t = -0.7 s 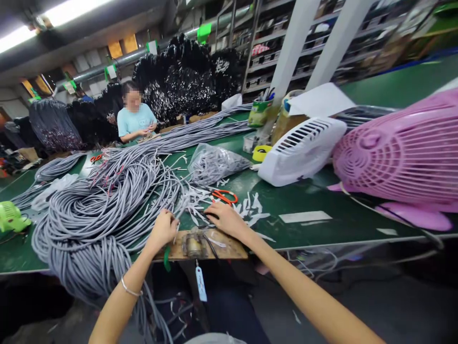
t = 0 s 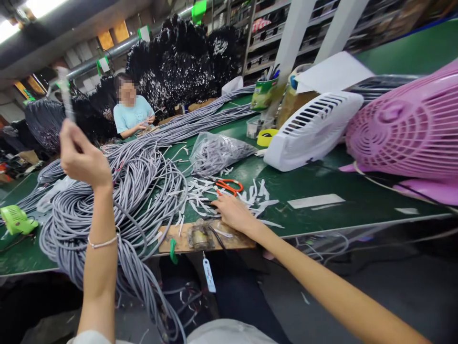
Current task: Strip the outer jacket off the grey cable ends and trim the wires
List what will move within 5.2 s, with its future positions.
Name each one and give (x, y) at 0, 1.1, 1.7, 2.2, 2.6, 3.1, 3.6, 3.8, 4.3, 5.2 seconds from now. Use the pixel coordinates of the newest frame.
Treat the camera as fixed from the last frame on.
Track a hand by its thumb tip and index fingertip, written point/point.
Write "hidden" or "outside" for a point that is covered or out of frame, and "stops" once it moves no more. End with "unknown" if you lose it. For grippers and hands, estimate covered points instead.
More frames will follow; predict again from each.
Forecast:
grey cable with stripped end: (69, 113) (180, 184) (173, 177) (176, 179) (178, 180) (175, 180) (178, 183) (178, 182) (166, 178) (178, 180)
thin dark pick tool: hidden (203, 171) (193, 167) (193, 183) (194, 184) (194, 185) (195, 183) (194, 186) (191, 184) (196, 185)
left hand: (80, 134)/(85, 127) (179, 187)/(183, 185) (174, 181)/(176, 176) (175, 183)/(178, 177) (176, 183)/(180, 178) (174, 181)/(176, 181) (178, 184)/(180, 183) (178, 183)/(180, 182) (172, 176)/(172, 180) (178, 182)/(181, 182)
right hand: (219, 209)/(213, 209) (185, 169)/(184, 176) (189, 169)/(187, 171) (183, 178)/(183, 186) (182, 180)/(180, 186) (183, 179)/(183, 184) (183, 179)/(182, 186) (183, 180)/(181, 186) (181, 178)/(180, 184) (186, 178)/(185, 182)

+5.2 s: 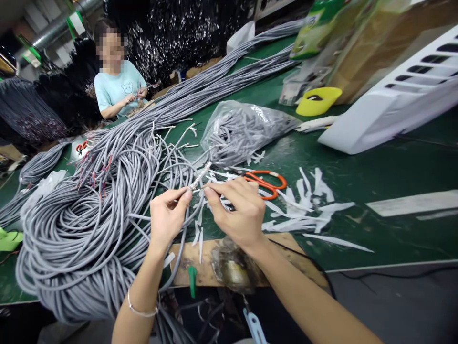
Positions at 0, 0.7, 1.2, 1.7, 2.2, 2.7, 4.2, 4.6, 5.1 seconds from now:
grey cable with stripped end: (191, 188) (196, 194) (194, 193) (194, 195) (190, 195) (196, 196) (195, 187) (197, 190) (203, 192)
thin dark pick tool: (224, 199) (223, 203) (220, 207) (220, 204) (221, 209) (226, 198) (226, 204) (227, 202) (228, 209)
left hand: (191, 193)/(194, 189) (196, 196)/(196, 195) (194, 194)/(195, 196) (193, 194)/(196, 195) (191, 195)/(197, 196) (195, 196)/(200, 197) (194, 193)/(197, 185) (197, 195)/(199, 188) (203, 195)/(202, 187)
right hand: (205, 187)/(204, 191) (202, 193)/(200, 202) (202, 193)/(200, 201) (202, 191)/(199, 198) (201, 195)/(197, 200) (207, 189)/(203, 196) (208, 190)/(204, 195) (206, 190)/(201, 201) (212, 192)/(205, 197)

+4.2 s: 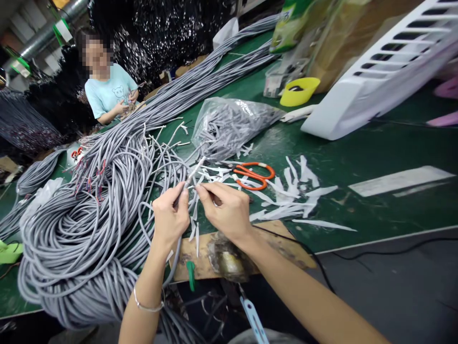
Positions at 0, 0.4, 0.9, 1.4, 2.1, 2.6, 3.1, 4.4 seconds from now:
grey cable with stripped end: (186, 184) (188, 187) (193, 189) (175, 185) (170, 179) (183, 180) (175, 183) (185, 189)
thin dark pick tool: (215, 199) (216, 197) (218, 203) (212, 195) (204, 185) (207, 183) (218, 191) (206, 200)
left hand: (185, 191)/(188, 183) (188, 193)/(190, 185) (193, 192)/(193, 185) (173, 187)/(174, 183) (171, 185)/(170, 180) (178, 188)/(180, 180) (173, 186)/(177, 184) (181, 192)/(182, 188)
right hand: (198, 187)/(195, 192) (195, 187)/(193, 198) (201, 188)/(196, 194) (182, 184)/(178, 190) (186, 177)/(183, 183) (188, 176)/(185, 184) (199, 184)/(194, 193) (189, 187)/(187, 196)

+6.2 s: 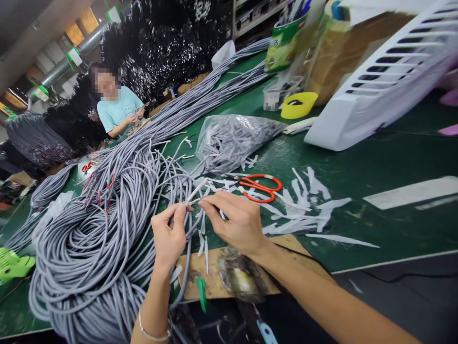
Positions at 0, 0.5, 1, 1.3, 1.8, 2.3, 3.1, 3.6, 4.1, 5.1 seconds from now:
grey cable with stripped end: (188, 203) (191, 202) (190, 206) (186, 205) (181, 202) (186, 201) (186, 204) (188, 203) (163, 197) (180, 203)
thin dark pick tool: (221, 213) (220, 213) (220, 218) (214, 223) (213, 215) (215, 212) (215, 221) (214, 208) (201, 203) (207, 214)
left hand: (183, 204)/(195, 211) (187, 205)/(198, 212) (185, 203)/(192, 217) (182, 200)/(182, 217) (178, 200)/(180, 217) (183, 202)/(184, 219) (186, 204)/(184, 221) (184, 205)/(189, 220) (160, 198)/(168, 210) (178, 200)/(180, 216)
right hand: (201, 202)/(200, 209) (201, 200)/(201, 209) (199, 207)/(195, 212) (194, 216)/(189, 224) (195, 202)/(192, 209) (194, 203)/(193, 210) (195, 210)/(191, 215) (195, 208)/(191, 216) (183, 194)/(181, 200) (187, 205)/(184, 211)

